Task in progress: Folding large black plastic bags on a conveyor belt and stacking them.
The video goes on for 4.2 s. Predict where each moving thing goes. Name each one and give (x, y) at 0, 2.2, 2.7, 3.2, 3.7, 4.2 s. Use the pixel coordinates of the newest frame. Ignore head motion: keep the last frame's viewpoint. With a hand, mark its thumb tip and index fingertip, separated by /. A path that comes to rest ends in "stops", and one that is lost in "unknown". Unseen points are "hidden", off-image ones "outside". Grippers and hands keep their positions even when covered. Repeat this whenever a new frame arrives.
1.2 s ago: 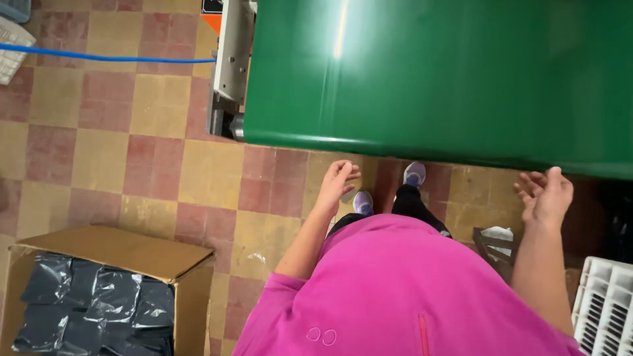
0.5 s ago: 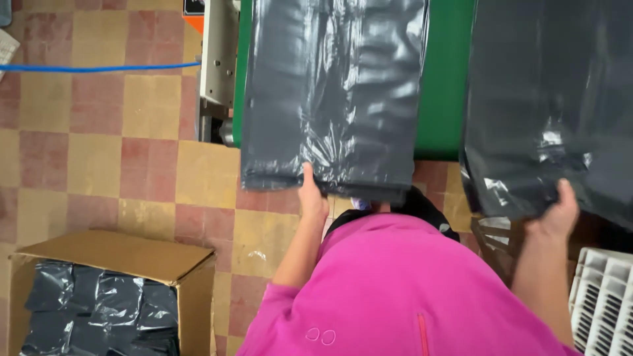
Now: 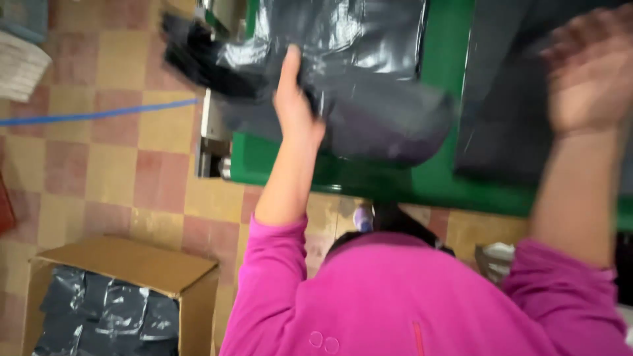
black plastic bag: (336, 79) (363, 92) (350, 136) (361, 133) (358, 155) (359, 149)
black plastic bag: (524, 89) (528, 164) stops
left hand: (292, 47)/(306, 39) (312, 52)/(341, 53) (272, 98)/(267, 90) (326, 141)/(303, 104) (313, 211)/(310, 203) (308, 124)/(295, 128)

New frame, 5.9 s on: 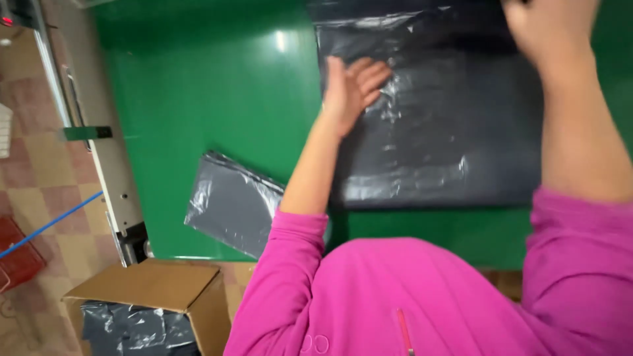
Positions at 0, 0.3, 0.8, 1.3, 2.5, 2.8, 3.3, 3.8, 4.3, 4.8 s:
black plastic bag: (235, 203) (235, 203) (235, 203) (235, 203) hidden hidden (262, 240) (410, 349) (547, 329) hidden
black plastic bag: (440, 109) (430, 138) (427, 138) (461, 145) (288, 166) (287, 164) (274, 202) (360, 271) (533, 288) (597, 294)
left hand: (335, 58)/(374, 57) (311, 95)/(322, 93) (354, 207)/(354, 199) (399, 103)/(394, 136) (193, 188)/(182, 190) (209, 182)/(166, 172) (250, 201)/(246, 191) outside (367, 338)/(374, 330) (335, 319)/(338, 308)
right hand: (519, 9)/(528, 4) (490, 190)/(487, 191) (388, 224)/(388, 194) (458, 212)/(456, 200) (287, 211)/(299, 193) (254, 224)/(257, 204) (265, 259)/(273, 223) (427, 334)/(434, 311) (549, 347)/(560, 343) outside

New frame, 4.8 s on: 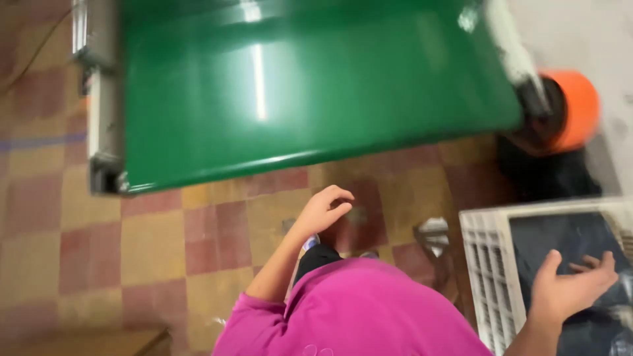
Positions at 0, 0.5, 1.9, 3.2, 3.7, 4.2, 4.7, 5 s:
black plastic bag: hidden hidden (172, 87) (218, 88) (227, 105) (219, 130) (223, 131) (226, 132)
black plastic bag: hidden hidden (318, 41) (308, 110) stops
left hand: (346, 204)/(348, 196) (228, 233)/(234, 225) (125, 118)/(136, 112) (215, 82)/(200, 55) (129, 65)/(182, 73) (134, 103)/(110, 87) (155, 183)/(139, 139) (165, 197)/(161, 191)
right hand: (549, 253)/(603, 252) (369, 178)/(372, 176) (378, 46)/(378, 29) (244, 10)/outside (245, 34)/(240, 23) (229, 153)/(227, 137) (254, 111)/(269, 86) (188, 195)/(182, 165)

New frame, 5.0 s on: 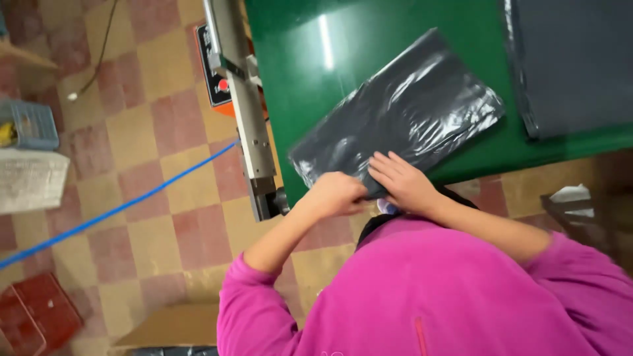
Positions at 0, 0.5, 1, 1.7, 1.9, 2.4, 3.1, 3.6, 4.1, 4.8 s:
black plastic bag: (398, 119) (400, 122) (321, 84) stops
black plastic bag: (574, 64) (574, 64) (574, 64) outside outside outside outside outside (518, 23) (506, 34)
left hand: (362, 201)/(354, 196) (349, 112)/(334, 120) (369, 34)/(349, 9) outside outside outside outside (440, 30)/(419, 4) outside/(509, 16) (460, 127)/(445, 119)
right hand: (383, 196)/(372, 166) (438, 143)/(416, 148) outside outside outside outside outside (577, 27)/(571, 10) (516, 89)/(512, 62) (491, 97)/(487, 49)

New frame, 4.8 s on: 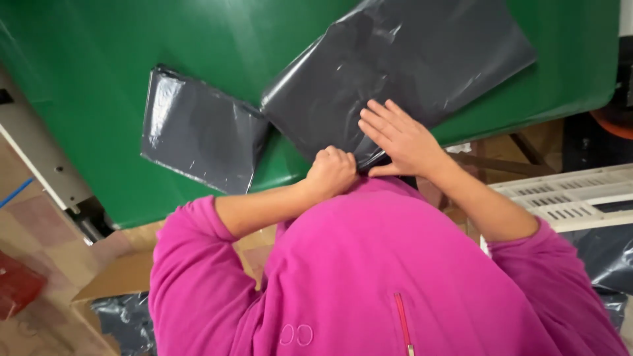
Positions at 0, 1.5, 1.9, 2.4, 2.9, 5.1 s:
black plastic bag: (203, 131) (203, 131) (222, 140) (252, 153) (617, 278) hidden
black plastic bag: (396, 74) (233, 112) (225, 107) (254, 157) (616, 274) hidden
left hand: (354, 175)/(340, 166) (149, 111)/(116, 105) (183, 77)/(142, 58) (236, 160)/(237, 150) (359, 214)/(357, 200) (86, 121)/(99, 94)
right hand: (369, 171)/(361, 122) (326, 123)/(332, 90) (260, 129)/(268, 98) (296, 163)/(294, 128) outside outside/(353, 18)

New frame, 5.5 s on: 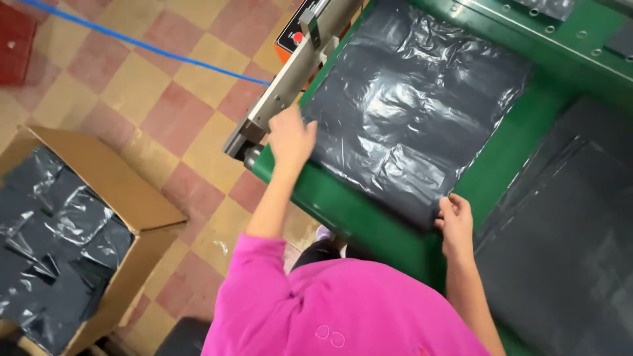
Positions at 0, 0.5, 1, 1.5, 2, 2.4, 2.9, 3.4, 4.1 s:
black plastic bag: (415, 114) (404, 121) (401, 112) (402, 91) (404, 113) (396, 151) (392, 178) (394, 178) (404, 174)
left hand: (318, 124)/(300, 106) (290, 145)/(284, 149) (292, 140)/(287, 137) (307, 117)/(302, 105) (412, 100)/(418, 81) (340, 56)/(377, 93) (343, 102)/(341, 93) (381, 153)/(389, 119) (379, 161)/(371, 172)
right hand: (445, 197)/(448, 192) (426, 221)/(442, 216) (478, 81)/(496, 67) (472, 56)/(494, 30) (473, 74)/(483, 66) (458, 143)/(459, 139) (414, 237)/(414, 234) (415, 177)/(449, 163) (369, 217)/(367, 202)

